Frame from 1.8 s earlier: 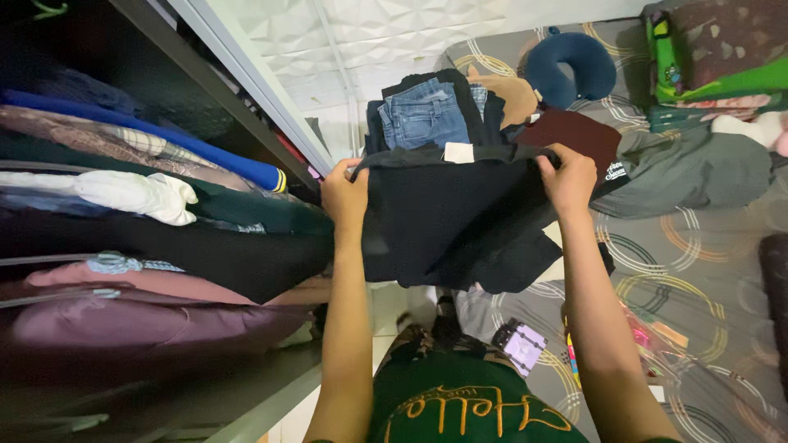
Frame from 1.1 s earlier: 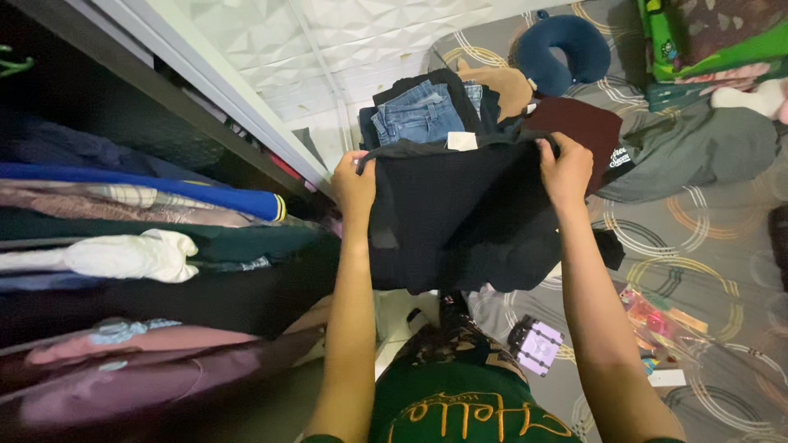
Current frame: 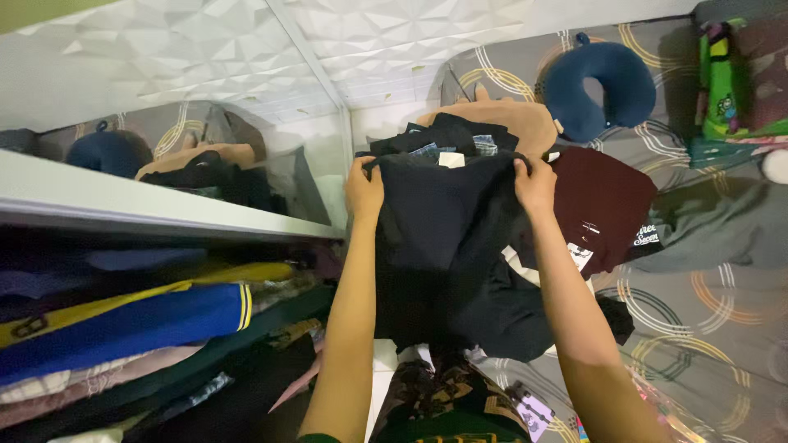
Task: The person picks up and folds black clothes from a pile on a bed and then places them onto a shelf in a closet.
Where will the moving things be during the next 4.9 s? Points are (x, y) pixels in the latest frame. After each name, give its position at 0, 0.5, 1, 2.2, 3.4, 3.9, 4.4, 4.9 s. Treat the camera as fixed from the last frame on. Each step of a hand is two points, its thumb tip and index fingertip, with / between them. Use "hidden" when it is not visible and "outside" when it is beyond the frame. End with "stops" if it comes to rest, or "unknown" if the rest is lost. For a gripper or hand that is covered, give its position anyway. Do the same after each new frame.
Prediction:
black T-shirt: (443, 250) (432, 237) (418, 231) (433, 227) (429, 232) stops
left hand: (377, 168)/(371, 162) (399, 167)/(382, 149) (478, 188)/(467, 172) (469, 149)/(462, 140) (450, 182)/(446, 156) (450, 234)/(443, 211) (452, 270)/(440, 249) (446, 280)/(437, 273)
right hand: (517, 160)/(522, 158) (489, 166)/(497, 144) (490, 166)/(491, 146) (482, 191)/(488, 189) (487, 202)/(494, 208) (477, 238)/(482, 235) (487, 258)/(492, 261) (482, 275)/(492, 279)

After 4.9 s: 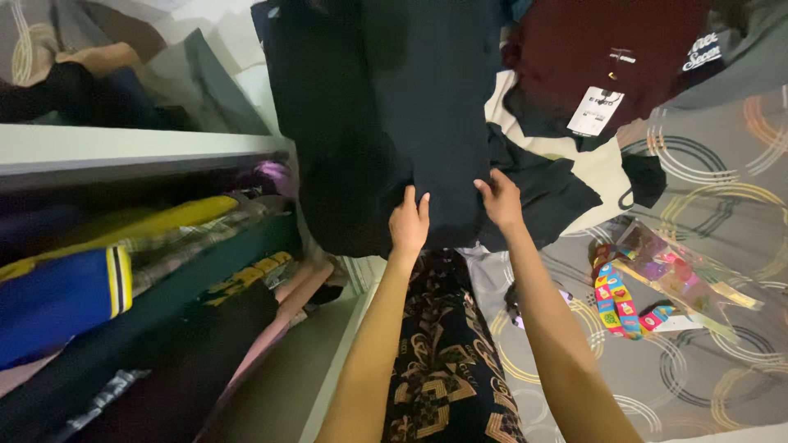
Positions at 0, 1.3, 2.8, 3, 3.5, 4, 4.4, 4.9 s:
black T-shirt: (388, 135) (390, 133) (387, 115) (390, 112) (381, 119) (387, 113) (383, 117) (381, 108)
left hand: (427, 196)/(413, 189) (409, 155)/(381, 127) (442, 132)/(398, 82) (437, 118)/(398, 70) (434, 99)/(424, 58) (420, 89)/(395, 68) (405, 95)/(393, 90) (439, 40)/(418, 16)
right hand: (476, 181)/(491, 184) (447, 116)/(466, 94) (434, 111)/(433, 104) (431, 134)/(431, 128) (424, 167)/(447, 173) (457, 105)/(469, 94) (467, 113)/(475, 110) (484, 49)/(482, 34)

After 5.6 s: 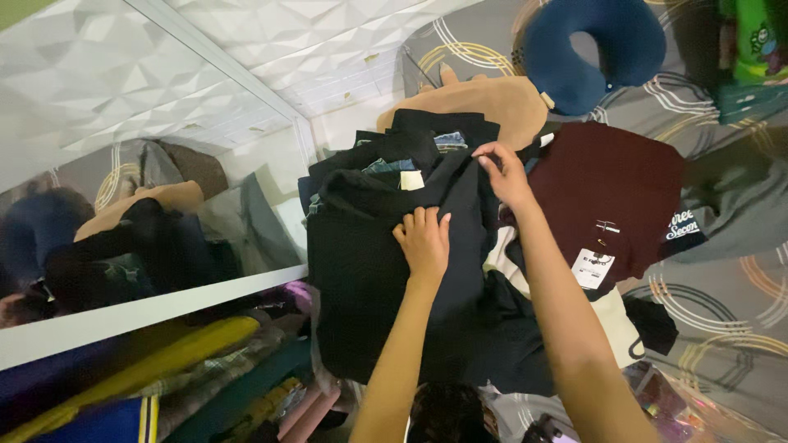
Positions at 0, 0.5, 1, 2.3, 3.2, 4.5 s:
left hand: (448, 216)/(435, 210) (454, 220)/(439, 200) (478, 285)/(473, 252) (446, 291)/(444, 274) (341, 254)/(325, 251) (352, 276)/(345, 273)
right hand: (481, 160)/(478, 155) (478, 146)/(478, 139) (466, 180)/(480, 190) (473, 253)/(489, 252) (386, 231)/(389, 208) (336, 243)/(359, 241)

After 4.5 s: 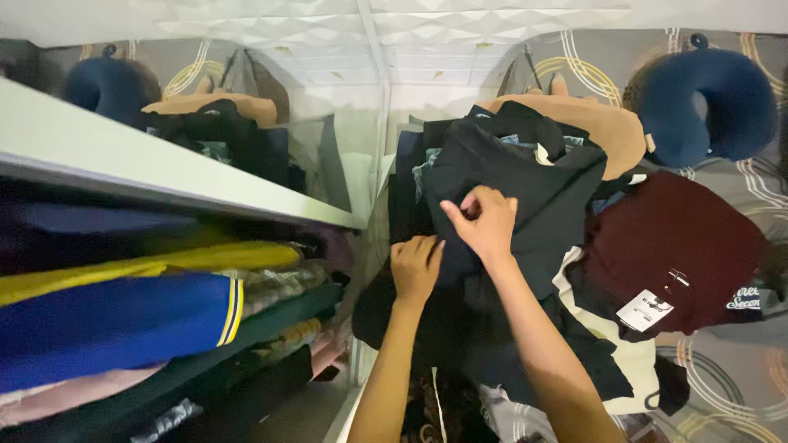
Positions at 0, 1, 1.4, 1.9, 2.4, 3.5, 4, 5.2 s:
black T-shirt: (486, 265) (473, 273) (469, 277) (481, 284) (483, 284) (499, 284) (497, 278) (492, 252)
left hand: (442, 243)/(435, 238) (390, 283)/(388, 278) (402, 297)/(395, 290) (407, 340)/(400, 329) (433, 355)/(425, 337) (442, 332)/(435, 306) (451, 274)/(446, 256) (462, 149)/(451, 148)
right hand: (444, 206)/(467, 212) (460, 260)/(488, 253) (510, 261)/(520, 243) (550, 275)/(556, 257) (567, 267)/(572, 247) (534, 267)/(568, 242) (521, 205)/(542, 174) (514, 144)/(519, 137)

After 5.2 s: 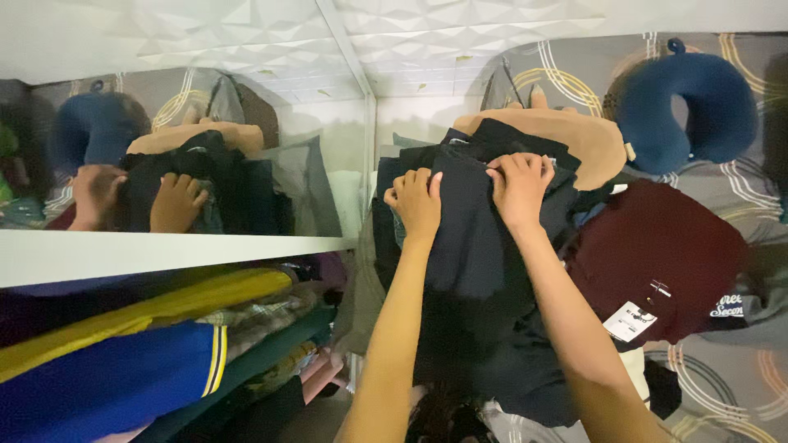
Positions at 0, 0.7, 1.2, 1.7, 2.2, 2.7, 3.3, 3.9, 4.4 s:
black T-shirt: (474, 277) (483, 286) (480, 294) (478, 295) (480, 299) (478, 303) (476, 294) (481, 302) (480, 292)
left hand: (439, 176)/(429, 175) (465, 211)/(467, 191) (465, 212)/(467, 192) (469, 208)/(465, 184) (459, 226)/(454, 205) (437, 249)/(434, 244) (431, 272)/(418, 268) (438, 298)/(420, 279) (418, 308)/(417, 305)
right hand: (489, 171)/(493, 165) (509, 204)/(544, 185) (513, 230)/(531, 229) (466, 263)/(475, 250) (450, 288)/(456, 261) (445, 305)/(448, 294) (497, 318)/(516, 309) (500, 331)/(530, 319) (504, 337)/(543, 325)

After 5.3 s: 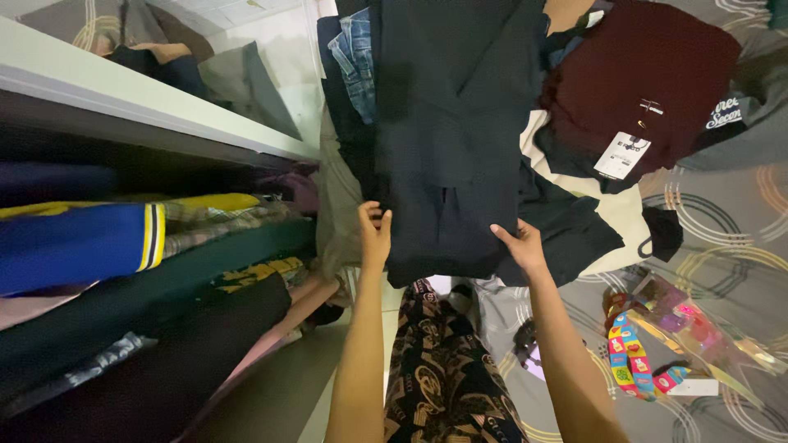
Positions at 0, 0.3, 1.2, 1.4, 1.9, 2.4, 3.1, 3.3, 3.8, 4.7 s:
black T-shirt: (448, 154) (449, 154) (450, 156) (450, 155) (448, 153) (449, 160) (454, 165) (456, 167) (465, 182) (467, 210)
left hand: (388, 212)/(378, 206) (393, 219)/(384, 216) (402, 240)/(389, 232) (401, 244)/(385, 254) (405, 263)/(387, 262) (408, 277)/(397, 276) (408, 308)/(399, 303) (410, 317)/(403, 313) (405, 333)/(394, 325) (388, 350)/(391, 344)
right hand: (494, 228)/(495, 220) (492, 239)/(495, 233) (489, 250)/(494, 243) (495, 247)/(495, 243) (480, 260)/(484, 258) (483, 266)/(483, 261) (489, 299)/(490, 294) (491, 310)/(492, 300) (505, 330)/(521, 326) (524, 349)/(521, 345)

